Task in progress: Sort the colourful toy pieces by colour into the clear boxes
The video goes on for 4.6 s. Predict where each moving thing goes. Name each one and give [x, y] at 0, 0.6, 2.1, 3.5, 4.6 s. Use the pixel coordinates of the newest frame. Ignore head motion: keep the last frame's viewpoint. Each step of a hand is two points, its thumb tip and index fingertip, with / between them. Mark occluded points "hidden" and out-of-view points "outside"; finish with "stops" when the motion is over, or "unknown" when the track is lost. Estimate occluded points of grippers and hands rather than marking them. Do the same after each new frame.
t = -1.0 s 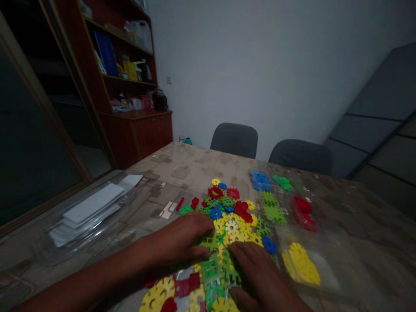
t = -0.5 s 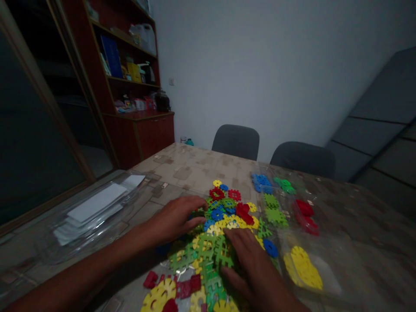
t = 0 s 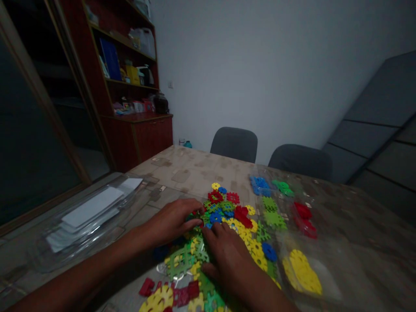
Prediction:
bunch of green lattice pieces: [204, 250] [269, 206] [272, 209] stops
bunch of yellow snowflake discs: hidden hidden hidden [235, 253] [221, 245]
left hand: [200, 222]/[204, 217] [200, 220]/[203, 219] [183, 243]/[200, 220] [211, 250]/[214, 246] [204, 248]/[204, 245]
right hand: [205, 269]/[201, 233] [269, 215]/[263, 199] [254, 299]/[233, 272] [240, 260]/[232, 262] [230, 253]/[225, 244]

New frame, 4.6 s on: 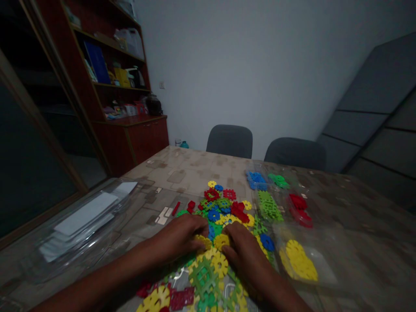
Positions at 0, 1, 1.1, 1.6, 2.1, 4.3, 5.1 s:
bunch of yellow snowflake discs: [218, 242] [276, 231] [304, 236] [310, 245] [316, 256] stops
left hand: [202, 245]/[201, 242] [202, 241]/[208, 239] [199, 244]/[207, 242] [206, 263]/[216, 251] [201, 257]/[203, 261] unknown
right hand: [228, 249]/[222, 240] [280, 234]/[271, 230] [306, 236]/[296, 239] [282, 272]/[270, 264] [252, 278]/[237, 266] [265, 297]/[245, 274] [238, 266]/[233, 259]

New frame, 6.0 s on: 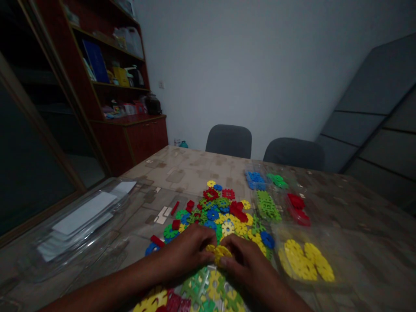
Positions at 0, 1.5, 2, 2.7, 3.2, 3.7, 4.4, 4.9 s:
bunch of yellow snowflake discs: [220, 254] [294, 251] stops
bunch of red toy pieces: hidden hidden hidden hidden [200, 251] [209, 246] [225, 237] [224, 293]
large yellow snowflake disc: [151, 302] [151, 302] [151, 302] [160, 271] stops
left hand: [210, 258]/[209, 255] [197, 245]/[197, 248] [179, 271]/[188, 256] [165, 253]/[178, 237] [165, 240]/[181, 220] [155, 232]/[172, 218] [149, 238]/[167, 224] [159, 232]/[172, 227]

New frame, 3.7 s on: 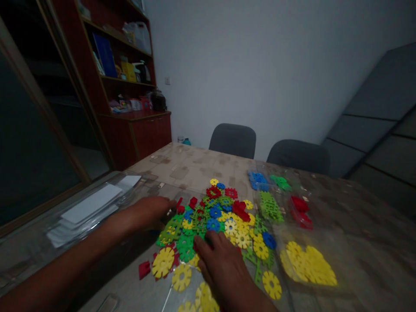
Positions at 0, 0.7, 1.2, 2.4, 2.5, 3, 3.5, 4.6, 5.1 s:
bunch of red toy pieces: [212, 242] [228, 235] [224, 290] [219, 274] [222, 266] [235, 248] [267, 224] [301, 210] [301, 210]
small red connector: [144, 270] [144, 270] [144, 270] hidden hidden [216, 246] hidden hidden hidden
left hand: [158, 226]/[175, 213] [152, 232]/[170, 219] [162, 226]/[175, 222] [147, 269]/[167, 247] [149, 267]/[164, 254] [210, 252]/[215, 239] [234, 236]/[241, 212] [200, 244]/[208, 241] [183, 281]/[202, 262]
right hand: [205, 257]/[195, 241] [228, 227]/[221, 233] [228, 304]/[220, 299] [219, 286]/[208, 280] [220, 278]/[209, 272] [222, 259]/[226, 250] [252, 220]/[260, 219] outside/[252, 310] [249, 289]/[236, 278]

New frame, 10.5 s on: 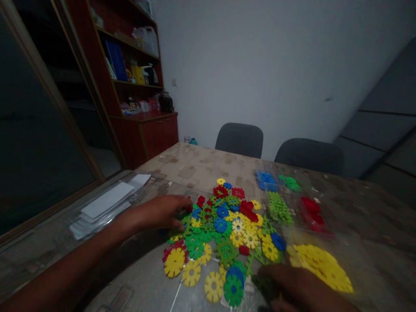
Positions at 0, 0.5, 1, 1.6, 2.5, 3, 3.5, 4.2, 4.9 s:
bunch of green lattice pieces: [226, 251] [226, 251] [223, 250] [225, 253] [218, 240] [201, 239] [202, 239] [203, 247] [291, 204]
left hand: [179, 227]/[192, 212] [174, 242]/[198, 216] [194, 227]/[209, 209] [195, 240]/[215, 218] [193, 218]/[205, 206] [192, 219]/[200, 216] [193, 223]/[204, 216] [196, 218]/[205, 217] [207, 249]/[217, 225]
right hand: [278, 293]/[265, 280] [239, 275]/[229, 253] [228, 270]/[223, 236] [227, 277]/[224, 239] [215, 257]/[219, 228] [200, 254]/[205, 232] [204, 254]/[210, 226] [207, 263]/[209, 238] [291, 207]/[297, 205]

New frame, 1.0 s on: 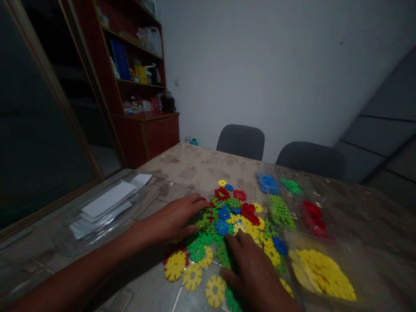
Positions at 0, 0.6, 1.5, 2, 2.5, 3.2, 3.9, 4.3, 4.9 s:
bunch of green lattice pieces: [224, 253] [226, 257] [219, 243] [201, 241] [203, 242] [204, 249] [293, 208] [284, 202] [277, 205]
left hand: [195, 229]/[210, 211] [196, 242]/[216, 220] [194, 220]/[206, 208] [193, 221]/[201, 218] [194, 225]/[205, 218] [197, 220]/[206, 219] [208, 252]/[218, 227] [198, 233]/[215, 225] unknown
right hand: [228, 273]/[224, 239] [227, 281]/[225, 242] [215, 261]/[220, 230] [200, 256]/[206, 234] [205, 257]/[211, 228] [208, 266]/[210, 240] [293, 210]/[299, 209] [286, 204]/[290, 201] [279, 200]/[281, 199]

